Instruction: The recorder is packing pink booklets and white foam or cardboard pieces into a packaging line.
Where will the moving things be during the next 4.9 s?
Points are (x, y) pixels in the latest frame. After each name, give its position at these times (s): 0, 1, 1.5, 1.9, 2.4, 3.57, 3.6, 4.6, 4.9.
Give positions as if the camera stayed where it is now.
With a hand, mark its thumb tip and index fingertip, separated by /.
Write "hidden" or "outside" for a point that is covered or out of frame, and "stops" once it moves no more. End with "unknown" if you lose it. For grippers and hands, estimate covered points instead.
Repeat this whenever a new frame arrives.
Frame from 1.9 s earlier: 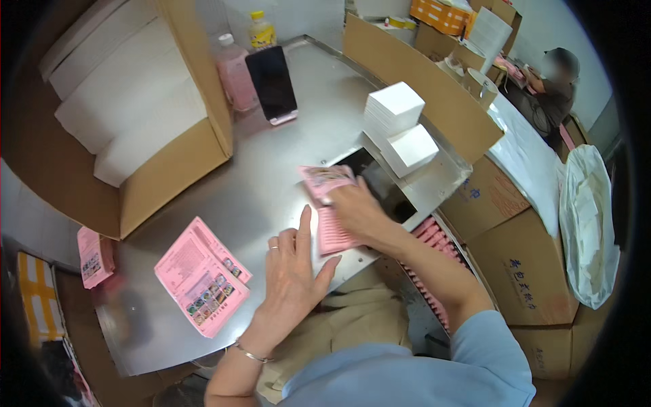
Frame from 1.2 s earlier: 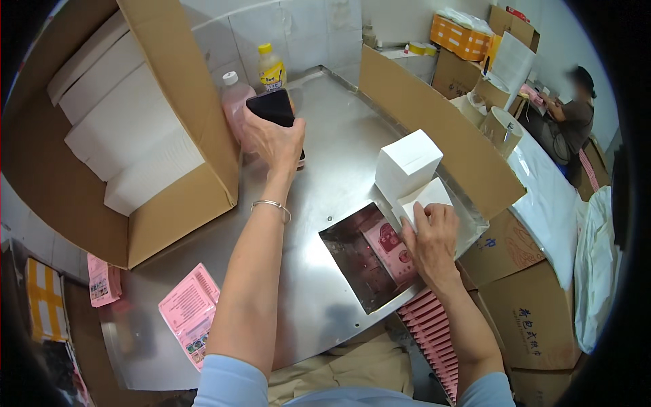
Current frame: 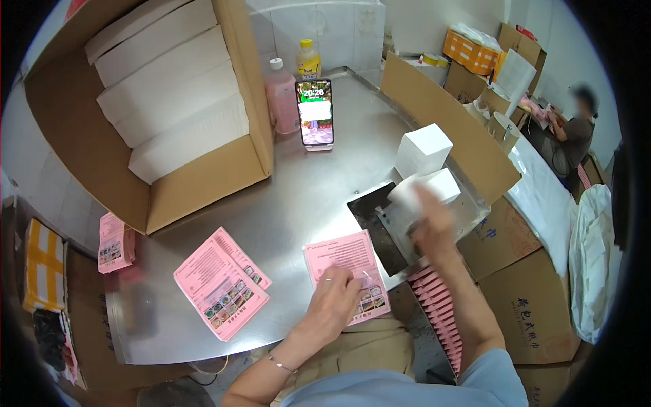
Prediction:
pink printed sleeve: (346, 275) (349, 266) (345, 258) (378, 231) (411, 232) hidden hidden hidden hidden
pink printed sleeve: (219, 288) (219, 288) (219, 288) (219, 288) (301, 267) (354, 278) (357, 281) (409, 228) (409, 228)
pink printed sleeve: hidden hidden hidden hidden (239, 287) (239, 287) (239, 287) (226, 268) (327, 259)
small bunch of white tissues: hidden (439, 182) (344, 283) hidden hidden hidden hidden hidden hidden
small bunch of white tissues: hidden hidden hidden hidden hidden (432, 191) (414, 198) hidden hidden
left hand: (359, 301)/(358, 285) (361, 292)/(347, 262) (342, 297)/(329, 253) (297, 306)/(301, 292) (305, 290)/(303, 286) (347, 297)/(339, 272) (347, 298)/(343, 274) (222, 291)/(221, 284) (332, 285)/(327, 279)
right hand: (422, 214)/(416, 191) (431, 194)/(432, 192) (349, 303)/(337, 286) (391, 244)/(393, 247) (438, 196)/(438, 185) (425, 215)/(426, 195) (419, 221)/(420, 198) (424, 203)/(432, 203) (434, 204)/(435, 192)

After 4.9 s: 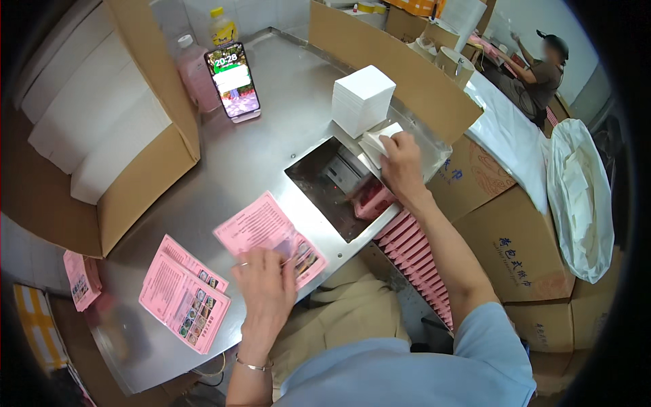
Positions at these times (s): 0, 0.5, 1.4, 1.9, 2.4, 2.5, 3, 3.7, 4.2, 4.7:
pink printed sleeve: (270, 242) (278, 212) (302, 246) (304, 240) (308, 204) (332, 191) (360, 186) hidden hidden hidden
pink printed sleeve: (183, 301) (183, 301) (183, 301) (183, 301) (183, 301) (183, 301) (185, 296) (310, 245) (283, 246) (307, 246)
stack of white tissues: (362, 100) (362, 100) (362, 100) (362, 100) (362, 100) (362, 100) (363, 114) (378, 134) stops
left hand: (288, 265)/(280, 260) (311, 261)/(277, 217) (312, 259)/(287, 241) (317, 260)/(297, 237) (292, 267)/(283, 225) (282, 284)/(280, 252) (189, 313)/(186, 305) (314, 267)/(300, 249) (302, 267)/(276, 232) (310, 269)/(288, 245)
right hand: (384, 154)/(383, 142) (285, 232)/(279, 222) (360, 100)/(358, 93) (375, 100)/(367, 81) (307, 207)/(305, 197) (333, 192)/(337, 189) (358, 139)/(366, 112) (366, 163)/(351, 136) (331, 212)/(326, 193) (390, 142)/(382, 118)

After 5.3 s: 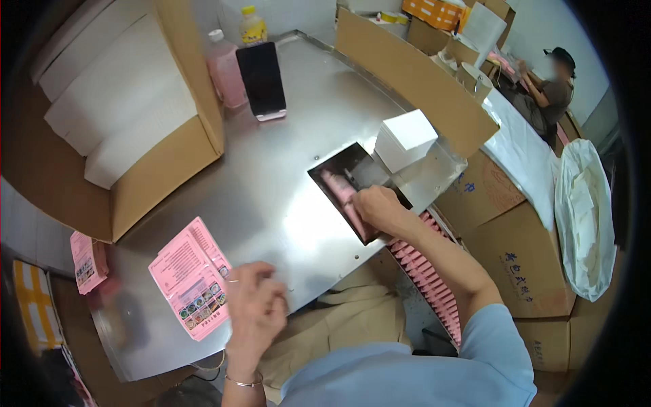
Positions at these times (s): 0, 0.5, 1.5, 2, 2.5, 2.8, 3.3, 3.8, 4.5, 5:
pink printed sleeve: (346, 201) (377, 192) hidden hidden hidden hidden hidden hidden hidden hidden
pink printed sleeve: (190, 285) (255, 249) (323, 242) (283, 213) (285, 253) (283, 253) (283, 254) (296, 251) (328, 205) (377, 189)
loose white tissue: hidden hidden hidden (426, 124) (430, 127) (442, 99) hidden hidden hidden hidden
left hand: (276, 296)/(279, 267) (256, 270)/(251, 256) (316, 273)/(310, 240) (311, 261)/(269, 219) (299, 273)/(280, 243) (299, 274)/(279, 244) (301, 272)/(277, 246) (312, 269)/(282, 246) (293, 280)/(293, 240) (188, 296)/(181, 289)
right hand: (355, 209)/(360, 204) (400, 141)/(400, 133) (400, 141)/(399, 133) (286, 241)/(283, 234) (441, 134)/(439, 127) (454, 115)/(456, 106) (400, 149)/(402, 138) (395, 144)/(397, 140) (332, 204)/(324, 187) (388, 145)/(395, 140)

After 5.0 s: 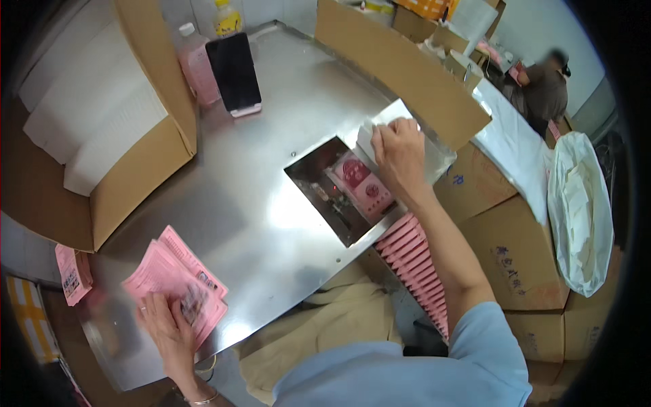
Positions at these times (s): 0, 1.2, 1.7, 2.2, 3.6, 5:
pink printed sleeve: (171, 290) (302, 247) (297, 204) (362, 188) hidden hidden
pink printed sleeve: hidden (176, 299) (176, 299) (178, 290) (313, 250) (369, 204)
pink printed sleeve: hidden hidden hidden hidden (176, 296) (289, 234)
left hand: (170, 304)/(163, 298) (304, 273)/(289, 248) (293, 278)/(282, 229) (182, 318)/(180, 304) (313, 282)/(291, 253) (299, 283)/(287, 245)
right hand: (372, 137)/(379, 132) (383, 144)/(380, 129) (299, 210)/(291, 198) (376, 137)/(381, 130) (364, 178)/(356, 157) (309, 269)/(295, 249)

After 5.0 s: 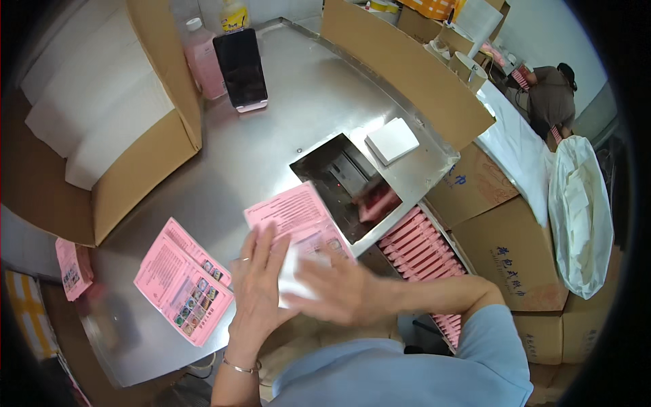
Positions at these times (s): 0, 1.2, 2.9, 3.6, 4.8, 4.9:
pink printed sleeve: (298, 229) (298, 236) (365, 189) hidden hidden hidden
long row of white tissues: (87, 97) (87, 97) (87, 97) (87, 97) (68, 81) (68, 80)
left hand: (305, 279)/(295, 240) (300, 253)/(281, 236) unknown
right hand: (316, 264)/(303, 244) (388, 144)/(391, 139) (251, 248)/(233, 236) (122, 66)/(139, 27) (106, 55)/(119, 17) (105, 56)/(118, 17)

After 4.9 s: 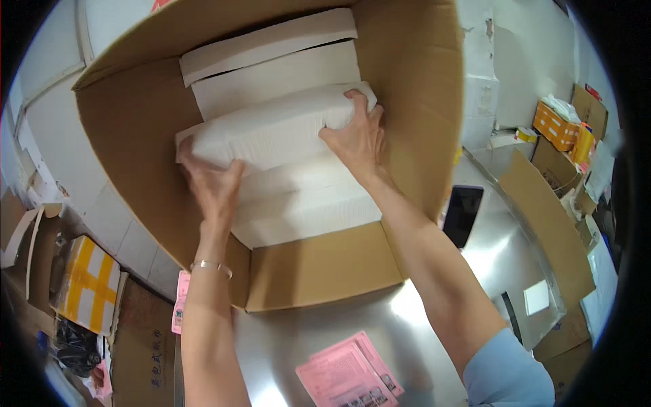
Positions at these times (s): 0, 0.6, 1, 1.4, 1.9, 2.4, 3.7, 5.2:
stack of white tissues: (536, 297) (536, 297) (536, 297) (536, 297) (536, 297) (536, 297) (554, 261) (556, 268)
long row of white tissues: (276, 128) (432, 288) (433, 285) (419, 291) (423, 288) (420, 292) (477, 261) (520, 223)
stack of white tissues: hidden hidden hidden (511, 260) (543, 244) (543, 244) (544, 261) (537, 285)
stack of white tissues: hidden hidden hidden hidden hidden (517, 249) (521, 264) (534, 261)
left hand: (234, 159)/(190, 133) (401, 306)/(346, 269) (379, 305)/(350, 267) (375, 302)/(324, 274) (386, 302)/(349, 272) (421, 287)/(366, 273) (469, 257)/(460, 257) (316, 377)/(315, 371)
right hand: (328, 130)/(350, 95) (475, 275)/(493, 229) (475, 292)/(485, 264) (495, 279)/(512, 259) (451, 299)/(466, 270) (435, 316)/(446, 274) (551, 269)/(543, 270) (543, 283)/(544, 280)

